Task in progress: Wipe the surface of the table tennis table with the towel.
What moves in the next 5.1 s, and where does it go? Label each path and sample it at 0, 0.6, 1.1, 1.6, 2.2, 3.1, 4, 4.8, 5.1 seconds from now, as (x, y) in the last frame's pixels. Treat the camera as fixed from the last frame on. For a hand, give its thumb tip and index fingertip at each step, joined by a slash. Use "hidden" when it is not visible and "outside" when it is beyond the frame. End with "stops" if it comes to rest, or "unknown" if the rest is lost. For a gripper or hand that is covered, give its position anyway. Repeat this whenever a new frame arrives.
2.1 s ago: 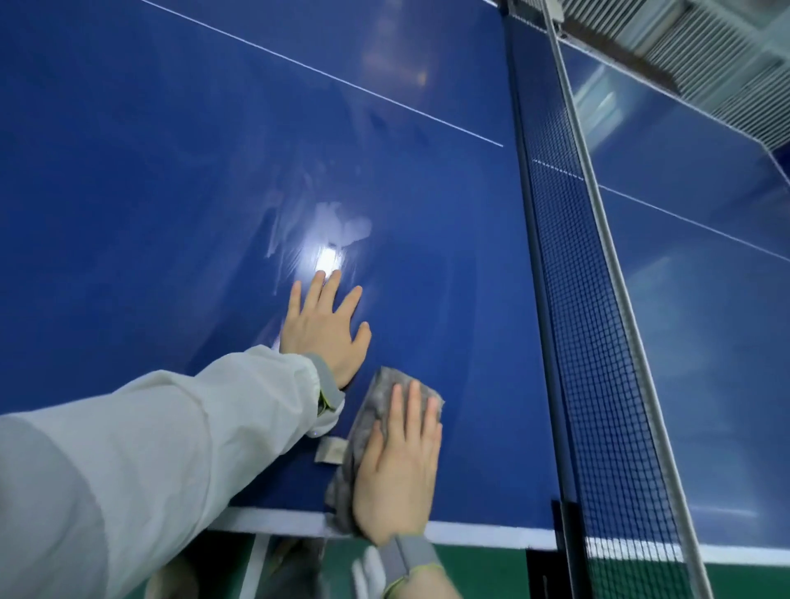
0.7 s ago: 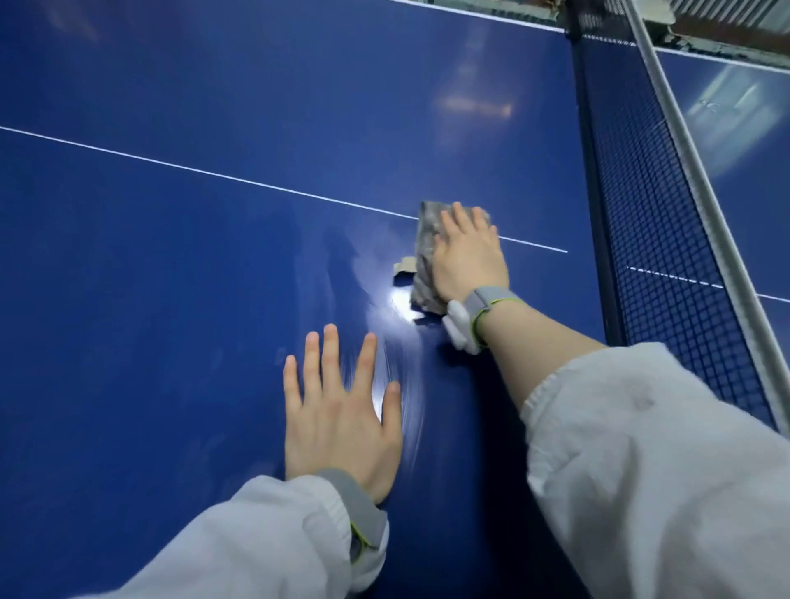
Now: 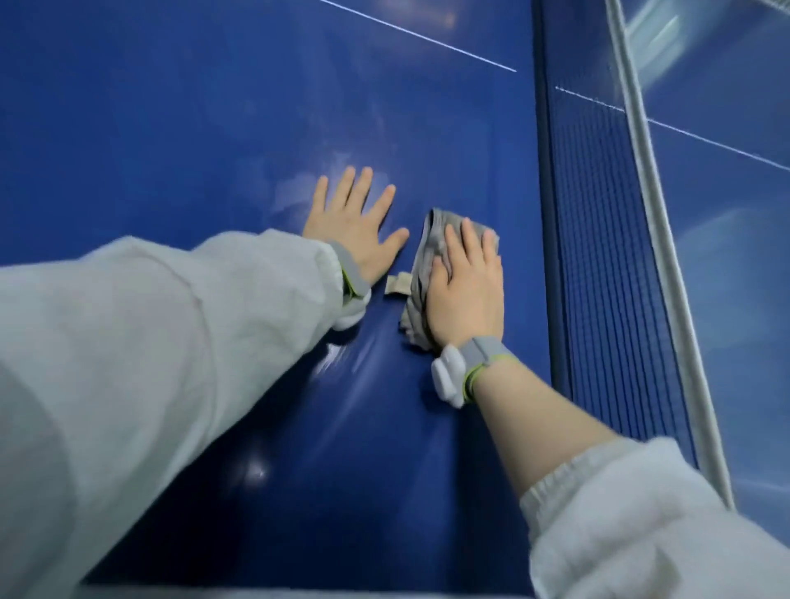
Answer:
gray towel: (444, 274) (409, 490) (494, 213) (489, 90) (501, 271) (363, 541) (400, 555) outside outside
left hand: (401, 230)/(389, 187) (375, 296)/(365, 256) (405, 166)/(387, 132) (405, 177)/(385, 152) (398, 198)/(389, 151) outside outside outside outside
right hand: (442, 259)/(451, 229) (413, 461)/(439, 412) (500, 189)/(510, 168) (496, 71)/(500, 57) (504, 256)/(511, 228) (337, 539)/(373, 470) outside/(403, 523) outside outside

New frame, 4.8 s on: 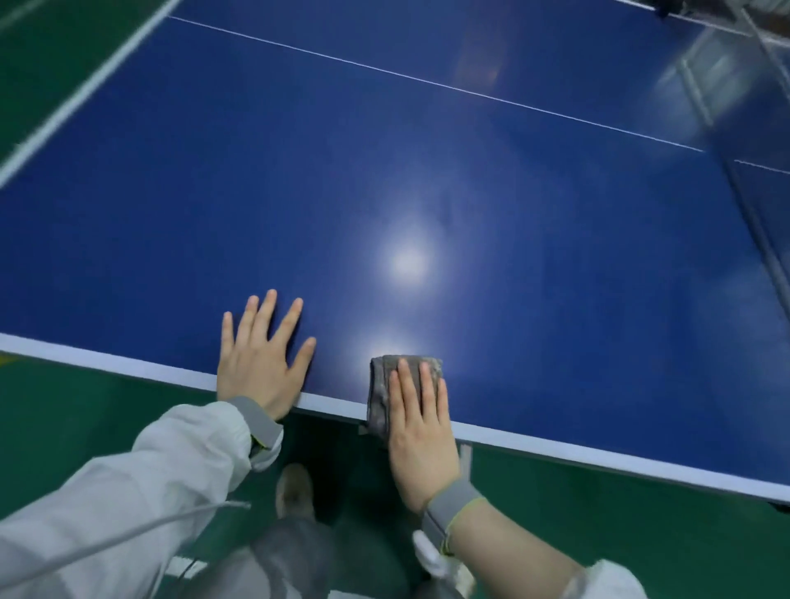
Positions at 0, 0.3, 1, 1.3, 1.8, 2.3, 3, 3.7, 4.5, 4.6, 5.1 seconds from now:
gray towel: (404, 395) (372, 397) (396, 393) (290, 374) (188, 345) (36, 325) outside (242, 509) hidden hidden hidden
left hand: (309, 339)/(294, 301) (215, 304)/(198, 270) (191, 292)/(175, 255) (188, 290)/(171, 254) (152, 285)/(164, 255) outside outside (249, 393)/(291, 336) unknown
right hand: (403, 423)/(398, 377) (383, 427)/(375, 378) (413, 444)/(396, 376) (283, 407)/(290, 354) (176, 382)/(183, 327) (18, 360)/(46, 305) outside (248, 501)/(280, 457) unknown

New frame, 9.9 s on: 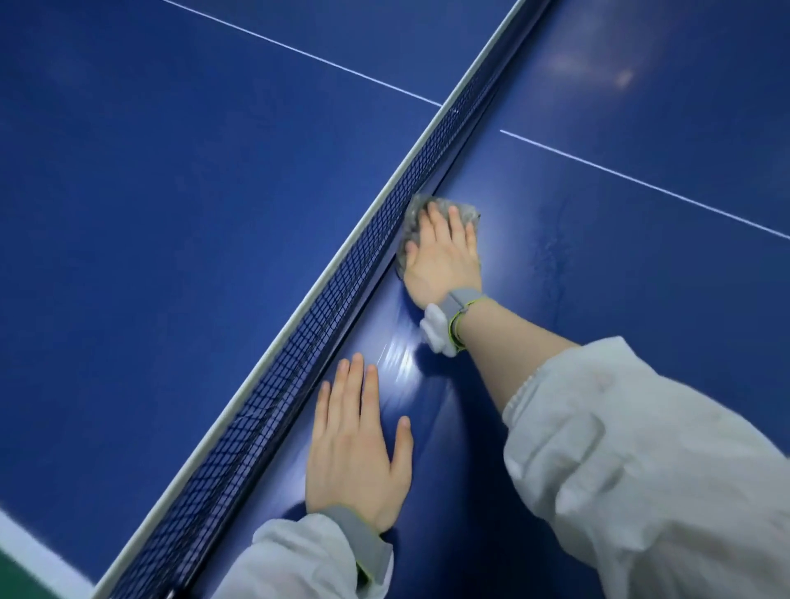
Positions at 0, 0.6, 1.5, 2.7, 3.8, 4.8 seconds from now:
gray towel: (438, 238) (415, 315) (504, 139) (543, 204) (478, 400) (523, 269)
left hand: (401, 416)/(371, 365) (399, 444)/(367, 370) (478, 344)/(444, 297) (470, 287)/(452, 258) (439, 296)/(421, 276) (437, 314)/(418, 285)
right hand: (414, 241)/(426, 209) (388, 324)/(404, 279) (485, 140)/(495, 120) (525, 200)/(533, 179) (458, 414)/(447, 370) (512, 273)/(506, 249)

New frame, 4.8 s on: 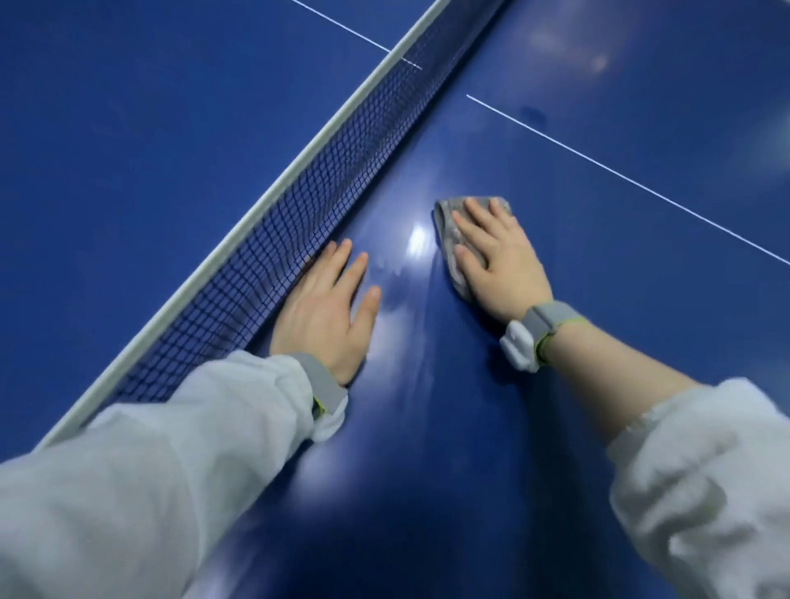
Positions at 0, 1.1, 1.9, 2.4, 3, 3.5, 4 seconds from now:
gray towel: (473, 243) (400, 266) (313, 493) outside (528, 365) (437, 540) outside
left hand: (374, 287)/(359, 255) (325, 369)/(322, 325) (258, 463)/(283, 387) (282, 452)/(285, 409) (367, 432)/(321, 376) (365, 438)/(320, 381) (386, 474)/(376, 403)
right hand: (460, 247)/(457, 221) (378, 270)/(388, 236) (272, 508)/(304, 438) outside/(211, 580) (507, 366)/(531, 329) (410, 548)/(438, 486) outside

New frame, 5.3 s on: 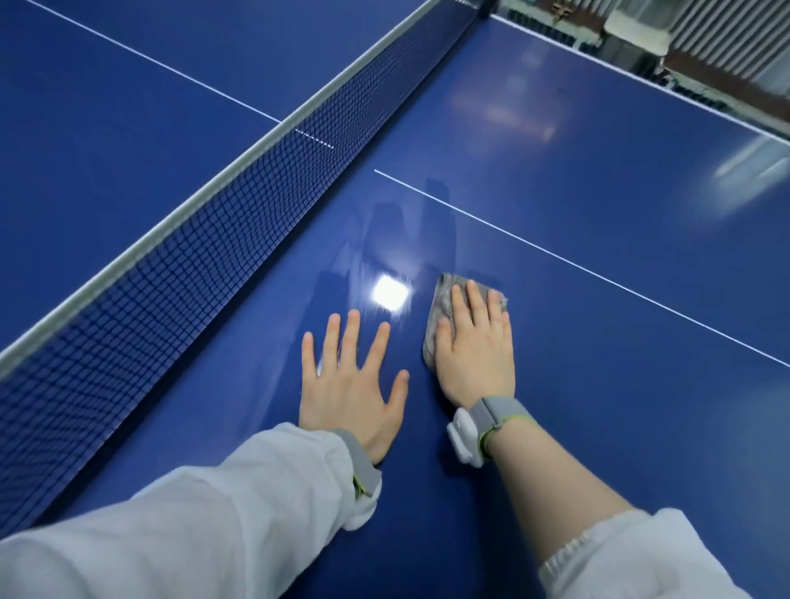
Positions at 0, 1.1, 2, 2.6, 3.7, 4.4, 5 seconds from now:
gray towel: (462, 321) (460, 259) (502, 433) (467, 524) (479, 461) outside (446, 478)
left hand: (401, 370)/(381, 323) (415, 327)/(391, 296) (427, 340)/(407, 297) (402, 452)/(392, 402) (415, 477)/(408, 405) outside/(362, 530) (340, 578)/(355, 504)
right hand: (450, 317)/(460, 287) (445, 253)/(453, 231) (484, 431)/(493, 391) (446, 521)/(456, 467) (459, 466)/(471, 424) outside (426, 483)/(440, 433)

